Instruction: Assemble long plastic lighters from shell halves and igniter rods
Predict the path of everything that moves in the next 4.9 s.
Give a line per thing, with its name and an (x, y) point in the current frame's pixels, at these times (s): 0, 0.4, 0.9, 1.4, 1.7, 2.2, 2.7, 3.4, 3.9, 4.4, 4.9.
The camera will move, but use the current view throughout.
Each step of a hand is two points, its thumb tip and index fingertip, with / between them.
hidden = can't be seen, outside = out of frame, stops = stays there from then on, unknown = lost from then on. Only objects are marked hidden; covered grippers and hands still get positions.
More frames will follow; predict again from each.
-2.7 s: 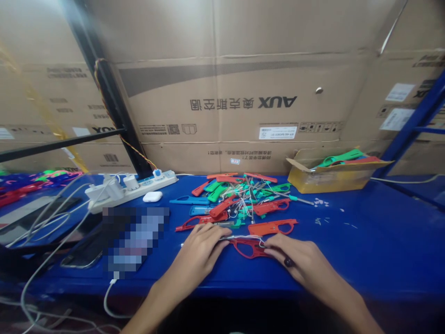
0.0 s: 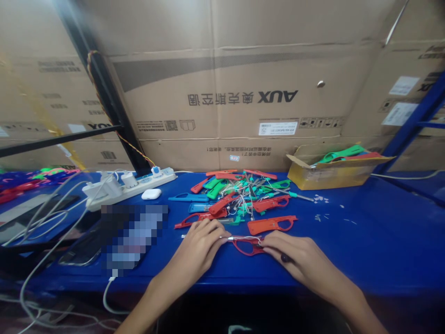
metal igniter rod with wires: (225, 238) (225, 238) (225, 240) (226, 240) (226, 240) (226, 240) (226, 239) (217, 240) (217, 239) (215, 245) (214, 248)
left hand: (226, 237)/(230, 241) (225, 238)/(228, 241) (227, 241)/(231, 242) (227, 242)/(232, 244) (227, 243)/(232, 243) (228, 243)/(233, 244) (228, 242)/(232, 243) (242, 234)/(240, 236) (241, 233)/(243, 238) (237, 231)/(239, 235) (247, 243)/(254, 240)
right hand: (268, 251)/(260, 249) (268, 251)/(260, 249) (272, 249)/(260, 247) (270, 248)/(260, 249) (267, 254)/(258, 249) (272, 261)/(257, 240) (269, 250)/(256, 237) (270, 250)/(257, 241) (270, 250)/(257, 242) (269, 250)/(256, 237) (265, 254)/(254, 239)

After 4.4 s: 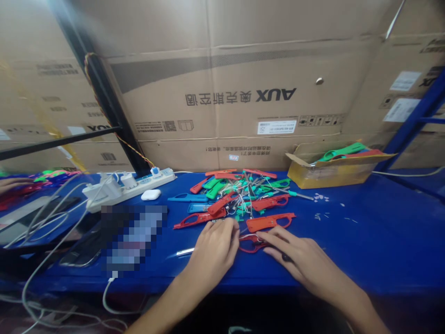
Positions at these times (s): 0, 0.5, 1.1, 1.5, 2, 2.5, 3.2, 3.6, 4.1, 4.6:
metal igniter rod with wires: (214, 245) (213, 248) (213, 247) (213, 243) (214, 241) (221, 239) stops
left hand: (236, 231)/(238, 235) (246, 243)/(253, 240) (251, 247)/(254, 240) (247, 244)/(252, 239) (247, 241)/(249, 232) (230, 224)/(225, 217) (235, 230)/(228, 212) (248, 250)/(253, 238) (228, 229)/(231, 213) (162, 196)/(161, 191)
right hand: (268, 250)/(255, 237) (264, 253)/(253, 239) (263, 252)/(255, 239) (270, 248)/(260, 233) (271, 250)/(261, 239) (272, 250)/(260, 239) (271, 251)/(260, 243) stops

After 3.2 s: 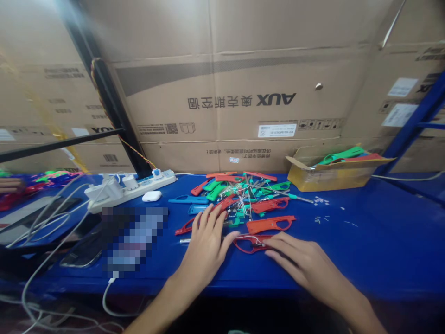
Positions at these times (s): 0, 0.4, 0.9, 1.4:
left hand: (235, 232)/(228, 214) (248, 253)/(253, 240) (228, 231)/(231, 215) (163, 198)/(161, 192)

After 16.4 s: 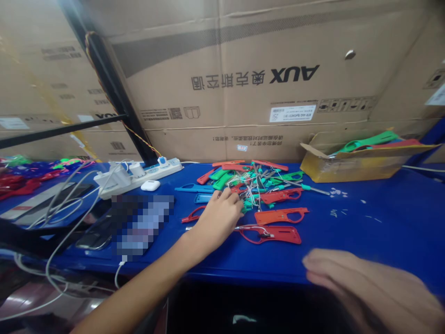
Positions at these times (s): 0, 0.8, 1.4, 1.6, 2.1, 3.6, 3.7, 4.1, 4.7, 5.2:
small dark hand tool: hidden (326, 264) (303, 259) stops
left hand: (241, 210)/(240, 212) (239, 231)/(252, 223) (245, 230)/(251, 230) (245, 230)/(250, 229) (250, 231)/(249, 232) (251, 225)/(247, 231) (251, 225)/(247, 231) (251, 224)/(247, 229) (246, 224)/(249, 229) (249, 229)/(253, 229)
right hand: (316, 276)/(299, 266) (299, 246)/(290, 245) (281, 245)/(270, 236) (280, 246)/(269, 236) (279, 247)/(268, 238) (278, 249)/(267, 243) stops

